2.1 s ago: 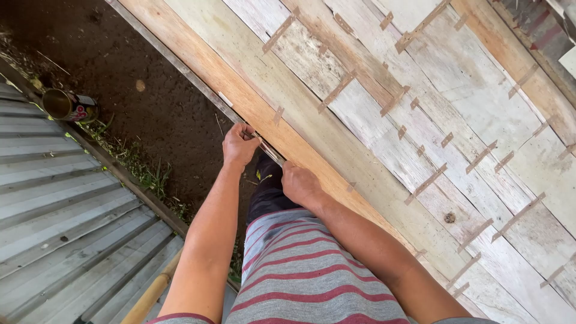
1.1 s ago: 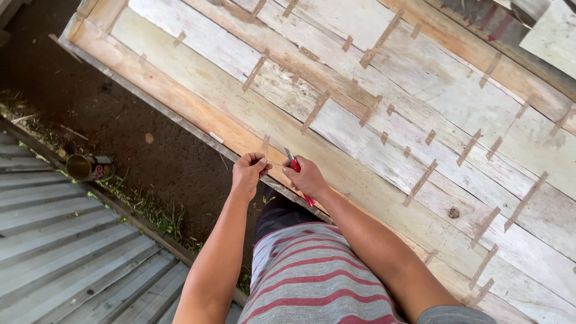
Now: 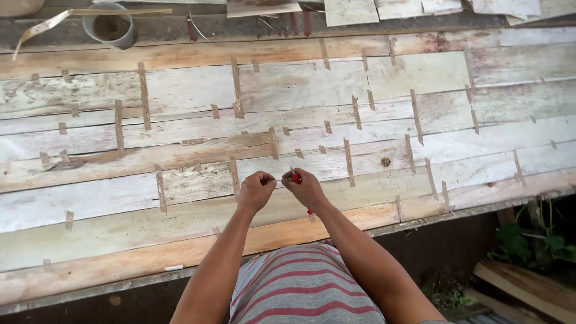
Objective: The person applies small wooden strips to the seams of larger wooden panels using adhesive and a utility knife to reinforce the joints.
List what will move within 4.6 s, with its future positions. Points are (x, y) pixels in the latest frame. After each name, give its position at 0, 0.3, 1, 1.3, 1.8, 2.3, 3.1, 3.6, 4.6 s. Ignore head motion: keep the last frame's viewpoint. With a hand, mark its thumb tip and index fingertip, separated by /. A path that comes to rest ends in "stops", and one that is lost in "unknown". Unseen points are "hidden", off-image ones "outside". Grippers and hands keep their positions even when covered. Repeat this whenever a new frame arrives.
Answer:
red utility knife: (299, 183) (305, 184) (294, 185) (291, 186) (290, 188) (285, 189) (293, 188) (324, 178) (419, 64)
thin wood sliver: (277, 180) (281, 172) (269, 175) (267, 176) (266, 179) (264, 172) (271, 172) (298, 163) (388, 57)
left hand: (274, 183)/(274, 181) (272, 176)/(274, 174) (259, 180)/(262, 178) (256, 181)/(259, 180) (258, 183)/(259, 183) (255, 175)/(255, 176) (262, 169)/(265, 171) (287, 162)/(290, 165) (381, 59)/(381, 63)
right hand: (286, 181)/(285, 177) (293, 173)/(293, 168) (281, 174)/(282, 169) (278, 176)/(279, 171) (276, 180)/(277, 174) (276, 173)/(276, 168) (280, 171)/(281, 171) (309, 164)/(311, 164) (410, 64)/(410, 61)

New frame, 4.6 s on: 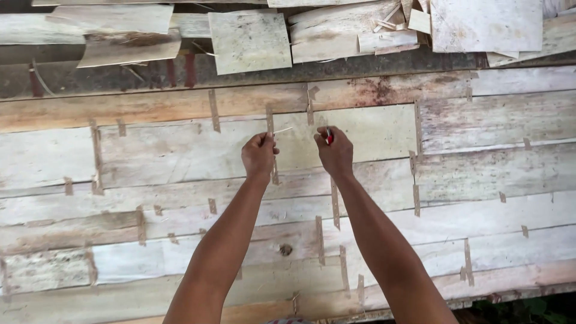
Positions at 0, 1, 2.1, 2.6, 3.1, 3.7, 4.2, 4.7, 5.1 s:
red utility knife: (329, 138) (313, 103) (310, 103) (310, 105) (314, 102) (312, 102) (312, 101) (321, 110) (282, 180)
thin wood sliver: (283, 131) (292, 111) (289, 111) (290, 112) (295, 111) (293, 112) (290, 111) (286, 112) hidden
left hand: (270, 134)/(273, 136) (284, 114)/(287, 118) (277, 110)/(274, 116) (281, 113)/(275, 116) (285, 111)/(277, 114) (281, 111)/(276, 114) (286, 108)/(274, 113) (268, 118)/(265, 120) (214, 207)/(217, 208)
right hand: (317, 136)/(320, 131) (304, 110)/(312, 108) (305, 112)/(312, 109) (305, 113)/(313, 110) (314, 114)/(314, 106) (309, 111)/(312, 105) (301, 116)/(310, 111) (309, 118)/(314, 113) (270, 185)/(276, 181)

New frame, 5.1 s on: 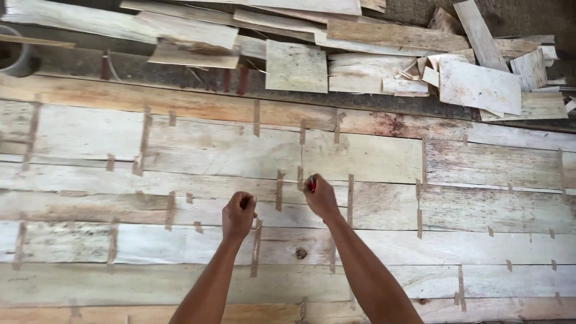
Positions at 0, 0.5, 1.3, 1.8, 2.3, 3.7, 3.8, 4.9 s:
red utility knife: (312, 185) (174, 183) (84, 59) (55, 57) (5, 82) (98, 168) (112, 188) (196, 279)
clear plastic cup with dark sponge: (11, 51) (11, 51) (11, 51) (11, 51) (11, 51) (81, 138) (99, 160) (171, 254)
long strip of brown paper tape: (32, 40) (32, 40) (63, 56) (36, 87) (9, 71) outside stops
small piece of brown paper tape: hidden hidden hidden hidden outside (88, 145) (104, 162) (165, 274)
left hand: (253, 199)/(254, 201) (103, 193)/(102, 193) (57, 37)/(67, 45) (46, 61)/(43, 67) outside (40, 150)/(43, 129) (57, 171)/(64, 151) (165, 263)/(152, 243)
right hand: (302, 188)/(306, 186) (160, 184)/(167, 184) (60, 44)/(70, 47) (36, 57)/(45, 58) outside (86, 148)/(90, 143) (102, 166)/(107, 162) (164, 271)/(178, 263)

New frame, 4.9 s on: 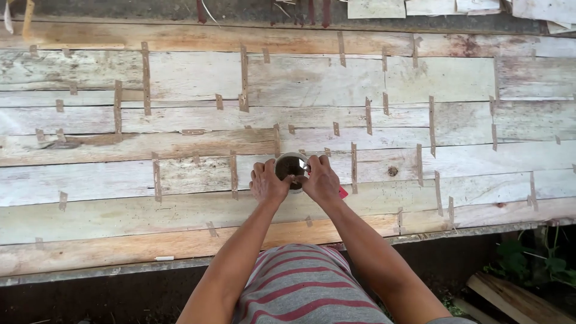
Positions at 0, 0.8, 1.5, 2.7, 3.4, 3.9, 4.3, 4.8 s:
red utility knife: (328, 182) (333, 185) (326, 175) (393, 170) (450, 64) (432, 61) (417, 44) (411, 45)
small piece of brown paper tape: (295, 184) (296, 181) (289, 179) (377, 153) (440, 45) (417, 49) (407, 52) hidden
left hand: (292, 176)/(274, 162) (291, 178)/(275, 171) (271, 182)/(267, 176) (376, 146)/(375, 149) (403, 62)/(401, 44) (395, 62)/(395, 45) stops
right hand: (297, 180)/(309, 171) (301, 182)/(311, 173) (299, 181)/(302, 185) (383, 151)/(381, 152) (444, 43)/(442, 46) (416, 46)/(417, 49) (410, 50)/(410, 52) (405, 50)/(406, 52)

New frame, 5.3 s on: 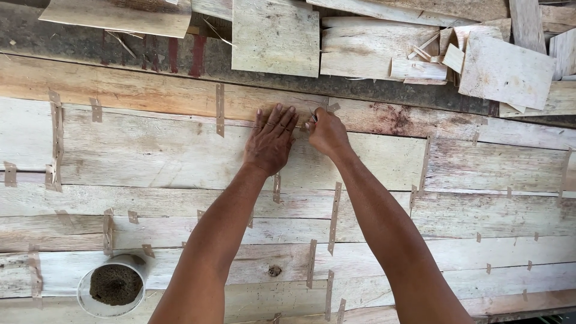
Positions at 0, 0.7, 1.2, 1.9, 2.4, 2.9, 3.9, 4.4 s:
left hand: (294, 139)/(298, 115) (300, 148)/(308, 126) (301, 148)/(304, 124) (301, 147)/(303, 124) (301, 147)/(304, 124) (300, 147)/(302, 124) stops

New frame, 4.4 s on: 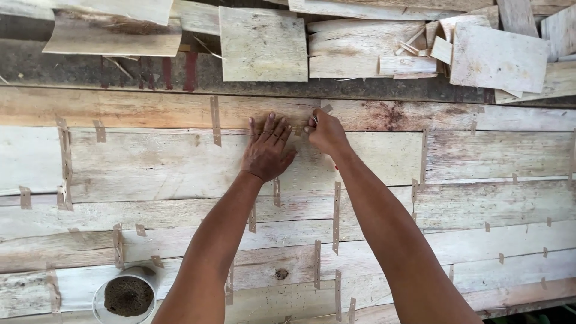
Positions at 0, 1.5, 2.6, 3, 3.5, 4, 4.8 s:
red utility knife: (315, 120) (440, 129) (444, 150) (441, 160) hidden hidden hidden
left hand: (295, 150)/(293, 125) (398, 166)/(397, 139) (403, 166)/(404, 139) (390, 168)/(397, 143) (344, 176)/(339, 144) (288, 167)/(277, 135) (275, 233)/(269, 206)
right hand: (307, 130)/(310, 127) (425, 134)/(430, 134) (435, 132)/(439, 134) (423, 143)/(434, 138) (373, 154)/(372, 124) (311, 163)/(321, 128) (311, 227)/(318, 196)

